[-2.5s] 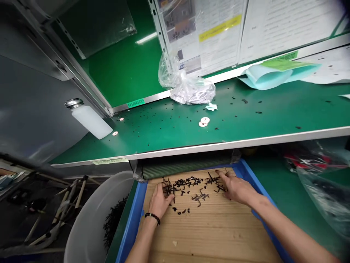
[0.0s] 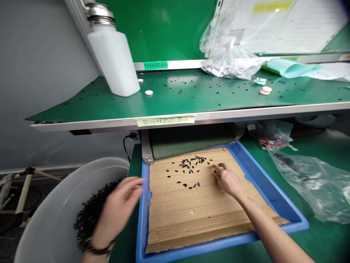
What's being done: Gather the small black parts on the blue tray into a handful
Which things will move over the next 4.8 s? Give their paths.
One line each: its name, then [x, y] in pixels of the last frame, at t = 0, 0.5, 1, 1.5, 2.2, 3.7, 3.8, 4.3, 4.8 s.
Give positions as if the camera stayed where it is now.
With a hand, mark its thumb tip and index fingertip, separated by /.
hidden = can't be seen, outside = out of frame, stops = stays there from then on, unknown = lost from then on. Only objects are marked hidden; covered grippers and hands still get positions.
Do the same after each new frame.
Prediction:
handful of thin black plastic scraps: hidden hidden hidden [189, 187] hidden [193, 159] [193, 159] [189, 159] [185, 159]
left hand: [141, 191]/[142, 184] [180, 182]/[186, 184] [184, 183]/[187, 187] [189, 192]/[190, 190] [192, 170]/[194, 171] [197, 159]/[199, 160] [199, 158]/[202, 158] [201, 158]/[204, 158] [187, 156]/[187, 157]
right hand: [219, 172]/[214, 167] [207, 182]/[199, 182] [201, 188]/[195, 188] [197, 189]/[189, 186] [201, 162]/[198, 164] [208, 163]/[204, 163] [208, 164]/[204, 164] [208, 166]/[204, 168] [204, 176]/[201, 178]

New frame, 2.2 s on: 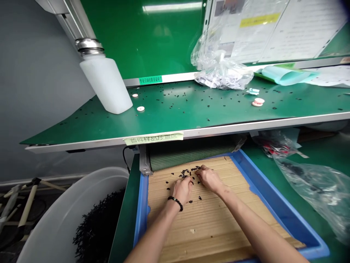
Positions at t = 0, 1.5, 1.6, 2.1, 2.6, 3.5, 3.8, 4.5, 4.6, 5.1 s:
handful of thin black plastic scraps: hidden [192, 170] [191, 170] [187, 170] [183, 171] [177, 184] [176, 182] [173, 178] stops
left hand: [191, 183]/[193, 184] [196, 171]/[198, 171] [198, 169]/[202, 168] [200, 169]/[203, 169] [185, 168]/[185, 169] [178, 176]/[180, 178] [179, 175]/[181, 174] [178, 174]/[178, 176] [175, 173]/[175, 176] [175, 177]/[172, 174]
right hand: [200, 173]/[197, 175] [208, 174]/[204, 174] [208, 176]/[204, 175] [207, 178]/[204, 179] [204, 189]/[201, 191] [193, 172]/[188, 171] [190, 174]/[189, 176] [190, 169]/[189, 169] [188, 168]/[186, 168] [188, 171]/[186, 171]

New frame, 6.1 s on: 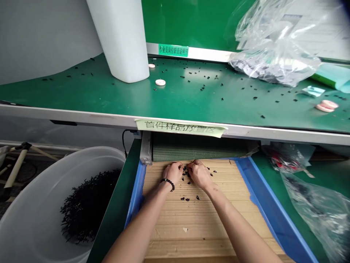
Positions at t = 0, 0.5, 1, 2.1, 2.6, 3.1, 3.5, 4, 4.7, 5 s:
handful of thin black plastic scraps: [179, 178] [179, 178] [179, 178] [160, 245] hidden hidden hidden hidden hidden hidden
handful of small black parts: [186, 176] [186, 176] [186, 176] [186, 176] [186, 176] [186, 176] [194, 173] [192, 176] [193, 191] [193, 192]
left hand: [183, 168]/[184, 166] [182, 170]/[184, 172] [179, 180]/[177, 184] [166, 217]/[167, 230] unknown
right hand: [190, 167]/[187, 168] [197, 173]/[193, 171] [194, 175]/[185, 170] [158, 261]/[150, 258] [220, 208]/[216, 205] unknown

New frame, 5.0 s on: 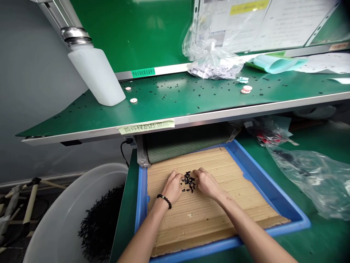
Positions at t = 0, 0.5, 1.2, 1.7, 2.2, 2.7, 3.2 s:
handful of small black parts: [189, 181] [186, 184] [184, 184] [170, 189] [164, 190] [170, 193] [160, 200]
left hand: [176, 183]/[184, 177] [179, 192]/[180, 178] [184, 187]/[187, 182] [171, 179]/[171, 181] [166, 180]/[168, 179] [173, 181]/[174, 184] [162, 187]/[164, 187]
right hand: [201, 180]/[192, 173] [196, 189]/[190, 175] [187, 187]/[182, 182] [182, 180]/[174, 176] [187, 199]/[183, 202] [175, 193]/[169, 191] [180, 192]/[179, 189]

